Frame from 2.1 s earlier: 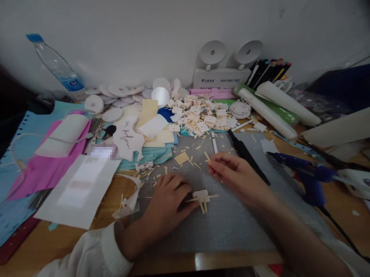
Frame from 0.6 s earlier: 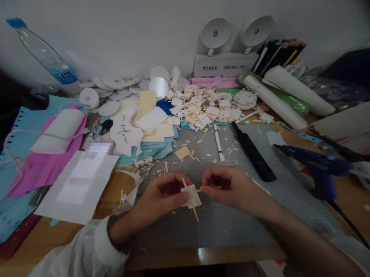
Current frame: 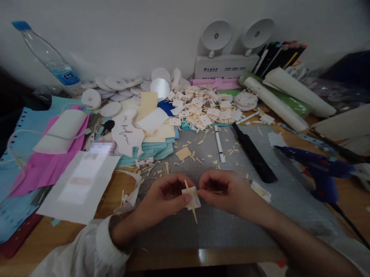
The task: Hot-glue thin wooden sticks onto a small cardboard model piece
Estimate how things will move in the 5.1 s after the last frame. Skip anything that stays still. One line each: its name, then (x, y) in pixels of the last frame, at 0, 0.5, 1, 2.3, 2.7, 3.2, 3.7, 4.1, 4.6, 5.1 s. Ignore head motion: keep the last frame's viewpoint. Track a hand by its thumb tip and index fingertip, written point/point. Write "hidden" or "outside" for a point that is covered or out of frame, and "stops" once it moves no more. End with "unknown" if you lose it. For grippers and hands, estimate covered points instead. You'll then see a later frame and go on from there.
small white cardboard model with stick limbs: (191, 199) (191, 197) (192, 192) (194, 192) (195, 193) (196, 188) (198, 183) (197, 184) stops
thin pale wooden strip: (198, 192) (197, 192) (199, 186) (180, 176) (180, 178) (180, 176) (182, 176) (183, 183) (185, 181) hidden
left hand: (195, 197)/(194, 190) (196, 196)/(194, 184) (194, 191)/(189, 180) (189, 183)/(183, 190) (191, 189)/(185, 194) (192, 187)/(185, 190) (177, 172)/(181, 179) (183, 177)/(181, 181) (184, 182)/(184, 177) (187, 183)/(189, 182)
right hand: (198, 194)/(202, 196) (196, 193)/(201, 195) (200, 182)/(202, 185) (197, 194)/(202, 194) (197, 196)/(202, 197) (195, 193)/(198, 189) (197, 188)/(196, 182) (195, 190)/(194, 183) stops

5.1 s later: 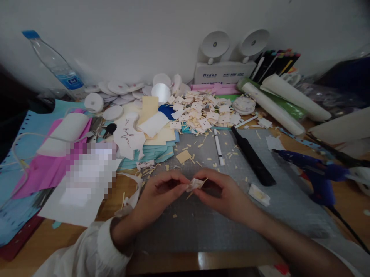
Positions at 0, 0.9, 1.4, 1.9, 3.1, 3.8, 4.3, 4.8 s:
small white cardboard model with stick limbs: (196, 184) (190, 187) (185, 196) (183, 197) (177, 201) stops
thin pale wooden strip: hidden hidden (185, 183) (185, 182) (191, 189) stops
blue hot glue gun: (314, 168) (314, 168) (314, 168) (331, 164) (240, 166) stops
left hand: (187, 185)/(189, 185) (183, 182)/(185, 180) (183, 184)/(189, 181) (183, 186)/(181, 183) (190, 193)/(188, 190) stops
right hand: (195, 191)/(191, 186) (199, 195)/(199, 174) (307, 189)/(317, 188) (311, 170)/(324, 165) (235, 173)/(239, 169) (232, 173)/(237, 169) stops

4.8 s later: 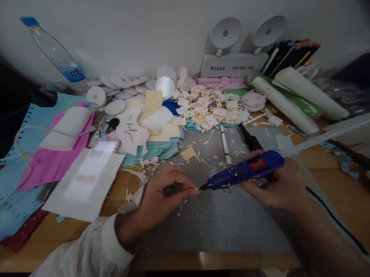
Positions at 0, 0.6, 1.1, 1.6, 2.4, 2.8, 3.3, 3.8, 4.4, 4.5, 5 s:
small white cardboard model with stick limbs: (183, 201) (184, 200) (184, 201) (182, 197) (188, 179) (192, 177) (190, 177) stops
thin pale wooden strip: (196, 189) (198, 188) (196, 187) (192, 182) (185, 171) (191, 174) (189, 175) (189, 177) (189, 177) (188, 173) (186, 169)
blue hot glue gun: (253, 168) (271, 161) (334, 164) (322, 168) stops
left hand: (198, 191)/(195, 190) (196, 192)/(193, 189) (193, 191)/(190, 191) (190, 184)/(185, 185) (182, 174)/(178, 172) (184, 180)/(185, 178) (182, 178)/(183, 177) (182, 180)/(186, 180) (181, 176)/(186, 177) (182, 178)/(186, 175) (189, 182)/(186, 184)
right hand: (241, 174)/(246, 166) (254, 167)/(260, 161) (311, 172)/(330, 176) unknown

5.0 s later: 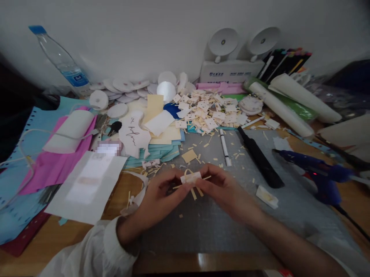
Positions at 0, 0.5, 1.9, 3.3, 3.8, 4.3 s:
small white cardboard model with stick limbs: (191, 179) (198, 199) (197, 195) (196, 185) (197, 186) (197, 189)
thin pale wooden strip: (188, 171) (195, 190) (199, 183) (195, 175) (197, 175) (198, 179)
blue hot glue gun: (318, 168) (318, 168) (318, 168) (326, 167) (330, 163) (327, 163)
left hand: (191, 183)/(188, 185) (197, 200)/(192, 202) (196, 196)/(194, 197) (195, 186)/(189, 190) (193, 187)/(190, 190) (194, 190)/(191, 192)
right hand: (195, 180)/(198, 182) (194, 184)/(196, 187) (192, 188)/(195, 186) (317, 177)/(328, 181) (316, 172)/(327, 180) (315, 175)/(324, 178)

